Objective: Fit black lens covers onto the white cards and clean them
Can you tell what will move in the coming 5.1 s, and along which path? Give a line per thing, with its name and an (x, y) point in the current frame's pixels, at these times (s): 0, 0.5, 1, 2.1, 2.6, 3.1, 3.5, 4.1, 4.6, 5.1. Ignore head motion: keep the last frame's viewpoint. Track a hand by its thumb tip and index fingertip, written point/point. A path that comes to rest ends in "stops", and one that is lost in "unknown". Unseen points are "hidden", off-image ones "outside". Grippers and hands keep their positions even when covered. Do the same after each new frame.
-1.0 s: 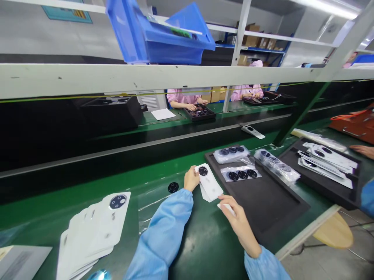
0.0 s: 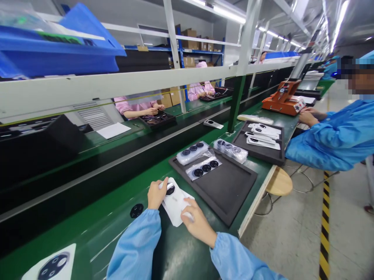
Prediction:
white card with black lens cover: (176, 200) (174, 206) (165, 207) (179, 192) (181, 191) (175, 193) (175, 191) (181, 193) (167, 191) (167, 191)
small stack of white cards: (174, 208) (167, 218) (155, 216) (176, 196) (179, 196) (175, 195) (175, 194) (182, 197) (168, 193) (168, 193)
white card with bare camera ring: (50, 272) (50, 272) (50, 272) (50, 272) (50, 272) (50, 272) (50, 272) (50, 272) outside outside
white wiping cloth: (188, 215) (185, 218) (188, 215) (187, 207) (185, 205) (179, 208) (182, 206) (187, 212) (183, 215) (173, 228)
blue protective film: (53, 266) (53, 266) (53, 266) (53, 266) (53, 266) (53, 266) (53, 266) (53, 266) (48, 266) (23, 275)
left hand: (167, 180)/(163, 179) (161, 185)/(160, 183) (154, 195)/(146, 182) (165, 182)/(163, 179) (174, 181)/(166, 177) (177, 180)/(161, 175) (173, 179)/(162, 175) (168, 173)/(162, 171) (38, 271)/(23, 273) outside
right hand: (184, 216)/(181, 217) (176, 220)/(179, 223) (183, 206)/(181, 211) (184, 195)/(182, 195) (177, 198)/(176, 198) (173, 205)/(174, 208) (176, 203)/(177, 202) (184, 204)/(183, 205) (177, 215)/(180, 208) (168, 229)/(166, 228)

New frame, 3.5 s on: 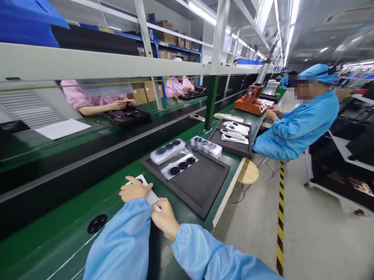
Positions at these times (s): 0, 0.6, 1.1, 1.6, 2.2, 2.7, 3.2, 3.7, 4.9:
white card with black lens cover: (149, 194) (156, 195) (140, 194) stops
small stack of white cards: (148, 197) (157, 198) (139, 198) stops
white wiping cloth: (156, 208) (161, 214) (157, 218) (144, 235) outside outside hidden hidden hidden
left hand: (146, 181)/(132, 179) (139, 175)/(131, 174) outside outside outside/(89, 276) (90, 278)/(92, 278) (99, 273)/(98, 274) outside outside
right hand: (149, 207)/(151, 205) (157, 206)/(157, 208) (149, 219)/(154, 211) (138, 237)/(136, 236) outside outside outside outside outside

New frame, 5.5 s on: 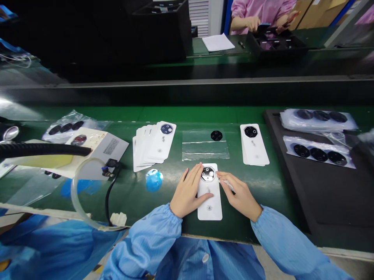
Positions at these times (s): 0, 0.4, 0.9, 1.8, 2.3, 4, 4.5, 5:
white card with bare camera ring: (209, 191) (208, 191) (206, 186) (203, 187) (196, 198) (41, 272) outside outside
white wiping cloth: (227, 184) (228, 183) (229, 182) (228, 177) (228, 174) hidden hidden (222, 163)
left hand: (212, 194)/(205, 166) (212, 196)/(205, 163) (209, 186)/(200, 160) (208, 185)/(194, 159) (195, 187)/(195, 180) outside/(8, 272) unknown
right hand: (223, 183)/(217, 182) (221, 184)/(216, 185) (224, 180)/(219, 181) (219, 184)/(217, 184) (222, 172)/(218, 173) unknown

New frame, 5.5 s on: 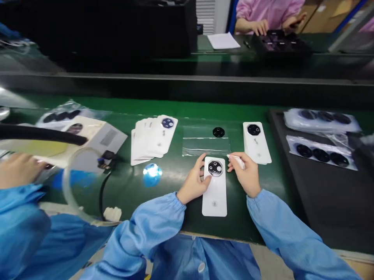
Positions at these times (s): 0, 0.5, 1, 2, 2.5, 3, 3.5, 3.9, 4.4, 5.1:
white wiping cloth: (238, 161) (224, 171) (221, 173) (228, 176) (224, 176) (227, 174) (237, 169) (233, 173) (224, 176) (238, 171)
left hand: (214, 178)/(206, 154) (215, 174)/(212, 153) (214, 174)/(212, 152) (214, 169)/(210, 152) (213, 170)/(210, 152) (214, 170)/(211, 153) (215, 169)/(212, 153) stops
right hand: (231, 157)/(230, 157) (222, 171)/(216, 166) (222, 172)/(213, 167) (228, 176)/(219, 170) (225, 175)/(216, 171) (225, 173)/(218, 172) (231, 170)/(228, 167) (229, 173)/(222, 169) (227, 174)/(218, 171) (232, 170)/(228, 166)

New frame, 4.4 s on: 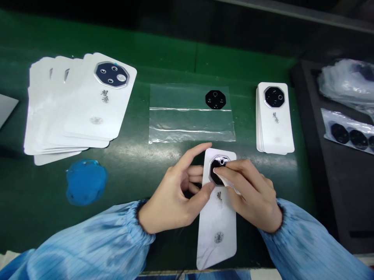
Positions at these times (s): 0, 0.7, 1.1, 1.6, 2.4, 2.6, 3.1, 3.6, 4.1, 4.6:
white wiping cloth: (228, 183) (263, 184) (270, 176) (269, 174) (233, 190) (231, 188) (255, 178) (262, 168) (259, 153) (253, 153)
left hand: (217, 183)/(214, 144) (216, 181)/(211, 143) (217, 182)/(211, 144) (217, 182)/(211, 144) (216, 182)/(214, 148) (215, 180)/(214, 149) (215, 181)/(205, 135) (210, 183)/(211, 148) (224, 106)/(211, 93) (227, 110)/(219, 88)
right hand: (232, 177)/(216, 173) (246, 175)/(243, 173) (256, 167)/(253, 164) (252, 166)/(251, 162) (238, 184)/(224, 180) (238, 182)/(222, 179) (239, 172)/(232, 173) (245, 161)/(240, 161) (251, 145)/(242, 146) (244, 147)/(234, 148)

